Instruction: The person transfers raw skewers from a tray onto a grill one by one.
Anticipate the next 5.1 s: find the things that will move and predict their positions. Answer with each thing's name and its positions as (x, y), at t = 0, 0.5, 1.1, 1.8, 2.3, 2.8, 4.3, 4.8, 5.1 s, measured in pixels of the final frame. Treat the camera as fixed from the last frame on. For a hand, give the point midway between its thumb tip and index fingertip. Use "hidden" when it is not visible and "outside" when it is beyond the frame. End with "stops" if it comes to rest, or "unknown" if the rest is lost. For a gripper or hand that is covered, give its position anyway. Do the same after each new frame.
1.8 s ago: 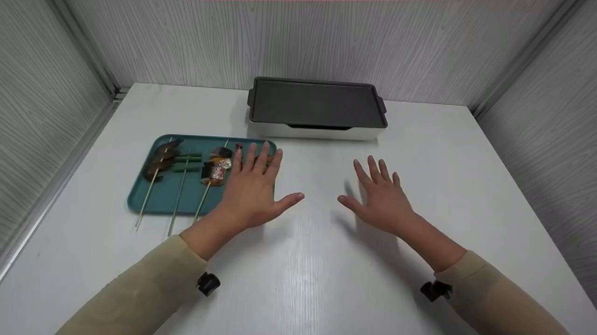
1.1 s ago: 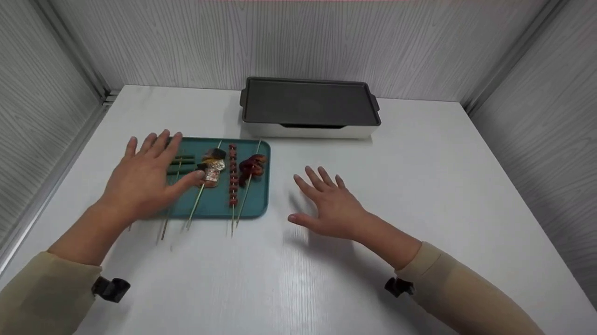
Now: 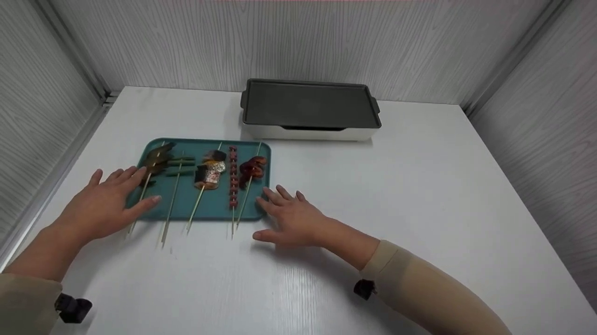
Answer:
teal tray: (200, 180) (200, 179) (216, 181) (243, 181) (241, 181) (240, 182) (269, 181) stops
left hand: (149, 181) (145, 189) (149, 199) (180, 201) (178, 202) (177, 202) (207, 199) stops

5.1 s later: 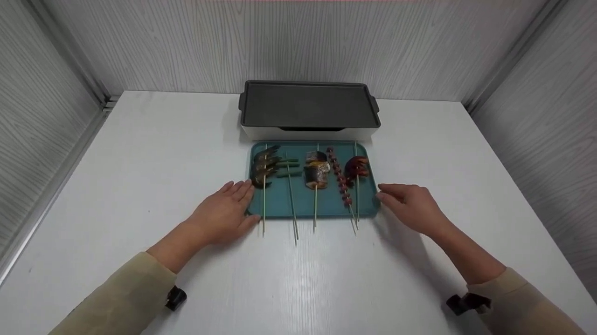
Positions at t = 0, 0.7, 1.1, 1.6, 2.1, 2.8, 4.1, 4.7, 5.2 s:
red octopus skewer: (356, 168) (356, 168) (356, 168) (356, 168) (356, 173) (357, 175) (368, 131) (366, 109) (361, 101)
right hand: (373, 187) (358, 200) (355, 201) (355, 204) (358, 205) (369, 203) (381, 170) (374, 147) (367, 135)

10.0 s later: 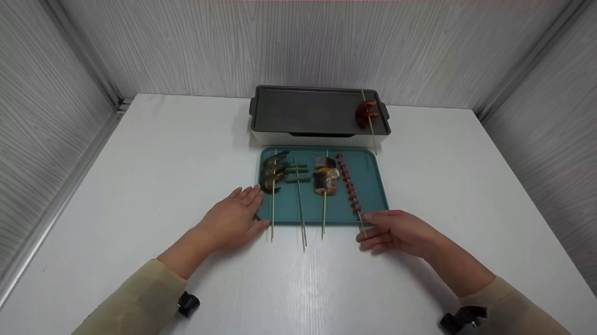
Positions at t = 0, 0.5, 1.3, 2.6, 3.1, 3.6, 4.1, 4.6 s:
thin red sausage skewer: (348, 184) (349, 182) (351, 181) (359, 165) (361, 144) (360, 120) (355, 104) (350, 101)
right hand: (358, 216) (359, 216) (364, 219) (371, 209) (371, 189) (365, 162) (358, 145) (351, 135)

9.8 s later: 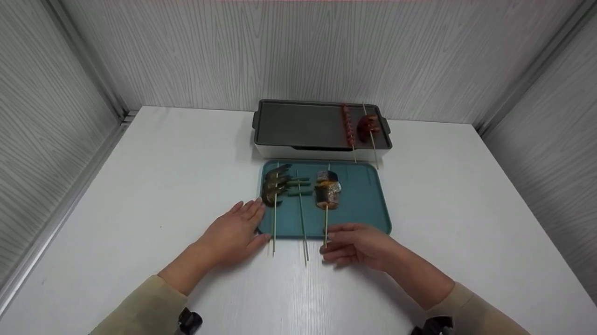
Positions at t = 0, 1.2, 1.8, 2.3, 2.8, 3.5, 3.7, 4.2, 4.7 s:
silver fish chunk skewer: (327, 190) (331, 189) (332, 189) (332, 187) (332, 185) (334, 184) (333, 184) (334, 181) (336, 175)
right hand: (323, 229) (330, 229) (332, 229) (332, 226) (334, 225) (336, 225) (336, 226) (339, 226) (341, 222)

